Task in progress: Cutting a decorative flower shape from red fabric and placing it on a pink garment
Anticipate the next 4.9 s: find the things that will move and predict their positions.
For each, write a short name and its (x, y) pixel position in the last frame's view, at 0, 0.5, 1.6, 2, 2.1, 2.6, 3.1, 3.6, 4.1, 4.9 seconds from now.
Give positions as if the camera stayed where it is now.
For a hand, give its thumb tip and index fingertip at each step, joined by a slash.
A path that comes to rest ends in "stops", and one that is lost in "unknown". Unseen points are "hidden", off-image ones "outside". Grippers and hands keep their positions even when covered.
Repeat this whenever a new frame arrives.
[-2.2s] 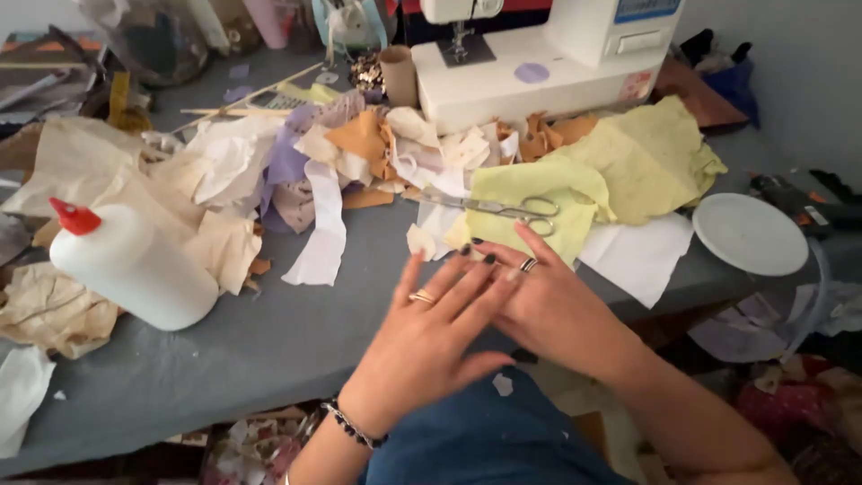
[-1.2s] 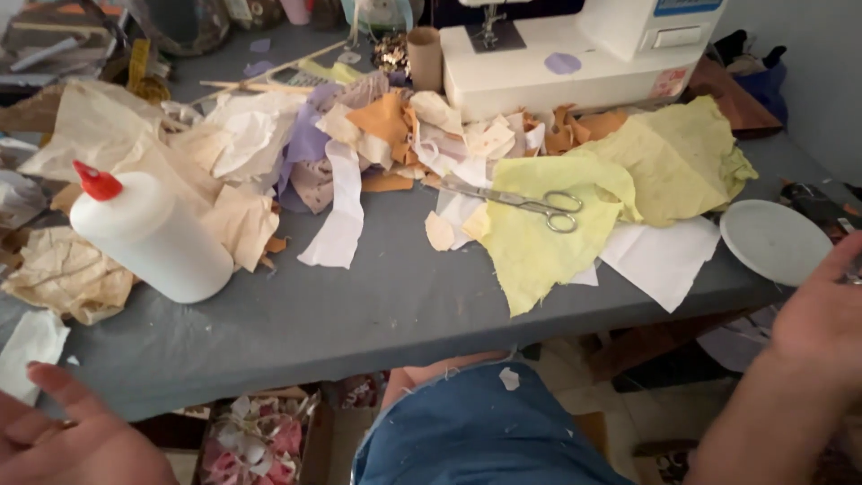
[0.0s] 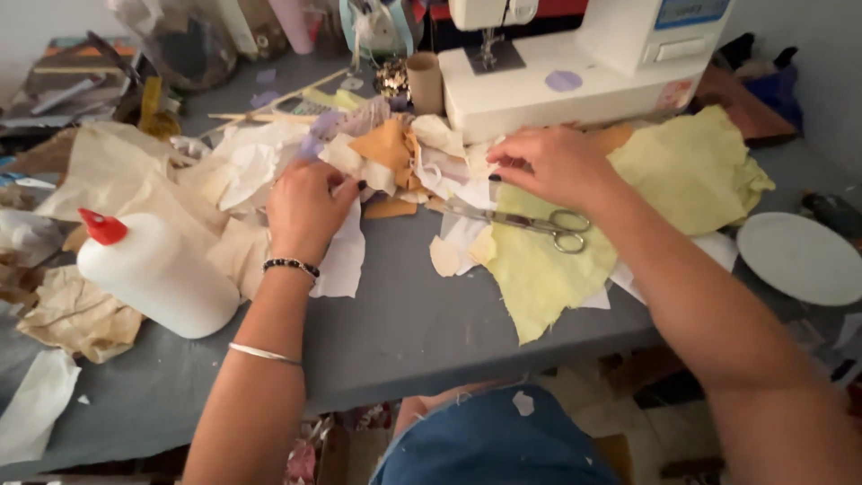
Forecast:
single wooden skewer: (280, 100) (280, 100) hidden hidden hidden (382, 10) (445, 92) (543, 218) (404, 315) (402, 324)
bundle of wooden skewers: (263, 117) (263, 117) (230, 112) (301, 130) (300, 125) (344, 46) outside (555, 73) (561, 39) (310, 60)
left hand: (349, 183)/(336, 181) (343, 180)/(334, 176) (284, 91)/(288, 97) (284, 83)/(283, 91) (282, 76)/(282, 87) outside outside (534, 178)/(551, 163) (417, 319)/(445, 297) (412, 342)/(403, 309)
right hand: (498, 174)/(495, 166) (472, 193)/(471, 182) (469, 227)/(466, 216) (454, 236)/(454, 225) (451, 226)/(453, 221) (519, 140)/(503, 133) (518, 146)/(512, 93) (543, 104)/(525, 139) (566, 96)/(544, 110) (329, 66)/(340, 75)

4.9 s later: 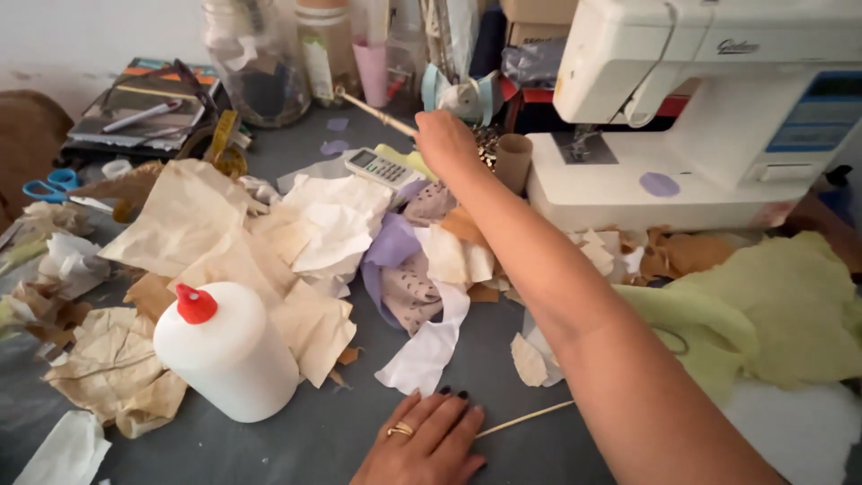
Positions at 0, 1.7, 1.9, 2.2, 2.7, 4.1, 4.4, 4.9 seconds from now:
pink eyelet garment: (411, 276) hidden (676, 196) (703, 88) outside (518, 228) (498, 265) (522, 263)
single wooden skewer: (478, 434) (450, 440) stops
bundle of wooden skewers: (397, 125) hidden hidden hidden hidden hidden hidden (399, 157)
left hand: (484, 454)/(479, 414) (595, 71)/outside (588, 135)/(585, 83) (481, 155)/(481, 125) (691, 89)/outside (380, 59)/(348, 83) (402, 112)/(398, 95) (597, 385)/(589, 352)

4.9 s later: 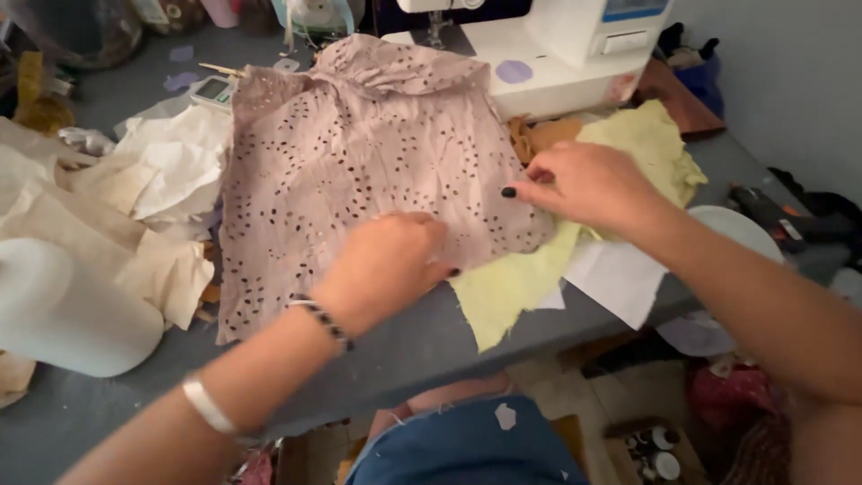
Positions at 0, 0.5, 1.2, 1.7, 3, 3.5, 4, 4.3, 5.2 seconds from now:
pink eyelet garment: (364, 168) (348, 184) (375, 197) (367, 180) hidden (499, 214) (493, 193) (438, 267) (426, 233)
left hand: (445, 270)/(439, 242) (465, 203)/(456, 141) (230, 227)/(228, 228) (187, 220)/(198, 181) unknown
right hand: (515, 190)/(532, 184) (519, 122)/(506, 128) (512, 184)/(514, 134) (510, 152)/(497, 144) unknown

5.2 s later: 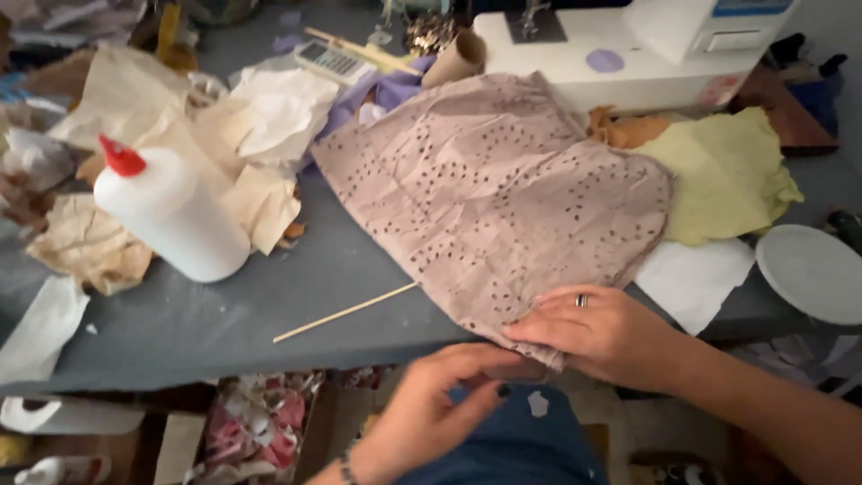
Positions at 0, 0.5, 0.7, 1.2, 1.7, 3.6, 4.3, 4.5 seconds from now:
pink eyelet garment: (498, 202) (503, 168) (495, 163) (506, 200) (518, 141) (262, 80) (273, 60) (275, 66)
single wooden skewer: (350, 311) (401, 291) (387, 296) (253, 293) (290, 271) stops
bunch of orange, purple and white fabric scraps: hidden hidden hidden hidden hidden (493, 141) (527, 70) (555, 63)
left hand: (501, 388)/(519, 361) (368, 324)/(382, 287) (349, 334)/(370, 298) (202, 348)/(219, 299) (412, 244)/(399, 229) (189, 89)/(194, 69) (170, 24)/outside (166, 33)/outside
right hand: (538, 343)/(512, 329) (586, 263)/(564, 245) (592, 247)/(578, 227) (553, 327)/(527, 317) (636, 117)/(618, 101) (541, 164)/(519, 145) outside outside

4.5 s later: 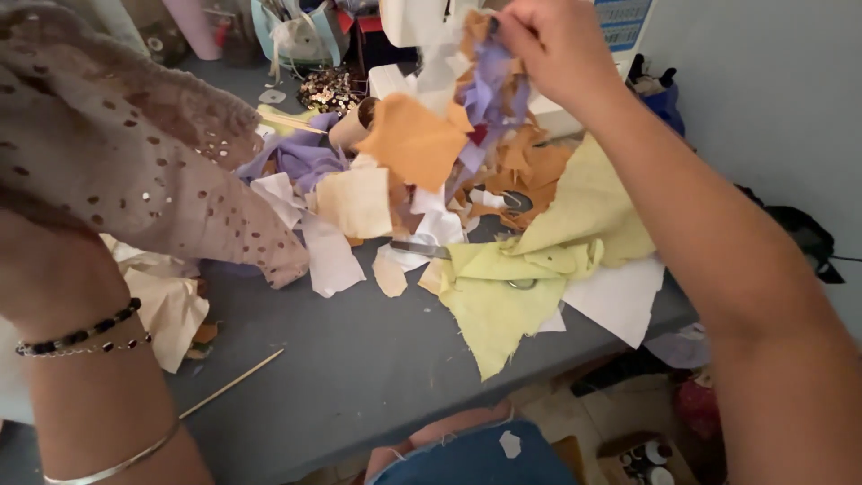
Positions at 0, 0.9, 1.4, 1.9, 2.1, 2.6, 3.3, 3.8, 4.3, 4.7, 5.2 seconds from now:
pink eyelet garment: (141, 162) (267, 115) (391, 270) (382, 294) (383, 298) (377, 278) (392, 251) (392, 251) (392, 251) (378, 283) (379, 302)
red fabric flower: (477, 135) (501, 213) (509, 186) (588, 173) (600, 178) (582, 201) (593, 211) outside (746, 333) (408, 453) (416, 443)
bunch of orange, purple and white fabric scraps: (451, 121) (454, 178) (496, 172) (523, 182) (523, 182) (523, 182) (545, 164) (519, 167) (524, 176) stops
left hand: outside (312, 99)/(324, 68) (405, 427)/(423, 371) (373, 484)/(397, 447) outside/(396, 483) outside (584, 215)/(579, 214) (494, 182)/(510, 188) (394, 476)/outside (382, 484)/(384, 441) outside/(387, 449)
right hand: (494, 22)/(508, 55) (501, 184)/(496, 175) (538, 174)/(525, 160) (630, 167)/(623, 154) (632, 174)/(642, 142) (639, 180)/(617, 169) (626, 220)/(637, 213) outside (756, 345)/(747, 321) (426, 424)/(408, 396) (427, 403)/(417, 388)

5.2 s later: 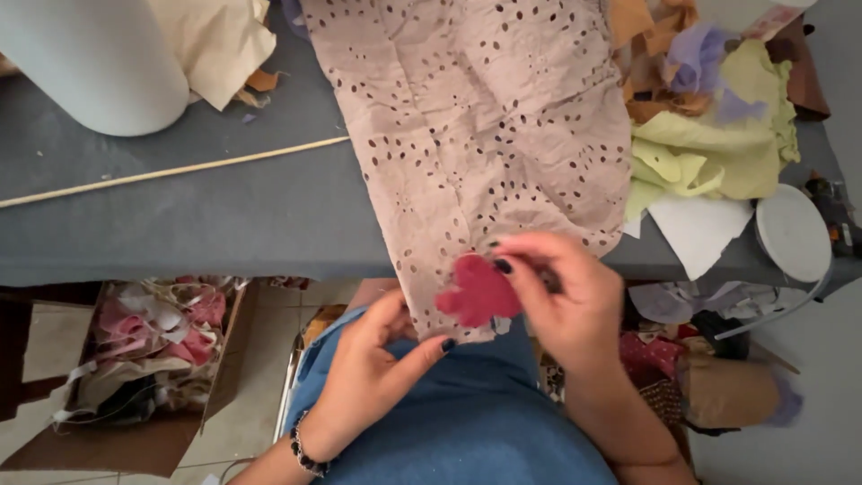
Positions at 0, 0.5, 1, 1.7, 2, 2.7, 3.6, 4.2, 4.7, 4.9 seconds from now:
pink eyelet garment: (471, 135) (482, 123) (491, 106) (495, 133) (494, 127) (491, 131) (504, 106) (496, 133) (509, 128) (509, 128)
red fabric flower: (478, 292) (543, 275) (576, 323) (548, 346) (551, 341) (558, 330) (494, 263) (493, 271) (498, 273) (504, 283)
left hand: (447, 343)/(433, 289) (453, 310)/(460, 302) (531, 284)/(537, 281) outside outside outside (463, 314)/(455, 296) (483, 311)/(478, 289) (463, 298)/(427, 286) (489, 299)/(490, 247)
right hand: (508, 258)/(506, 239) (584, 246)/(578, 249) (588, 259)/(583, 236) (542, 311)/(524, 296) (546, 322)/(536, 313) (551, 306)/(535, 297) (521, 243)/(507, 221) (513, 250)/(509, 233) (534, 259)/(528, 243) (544, 273)/(540, 269)

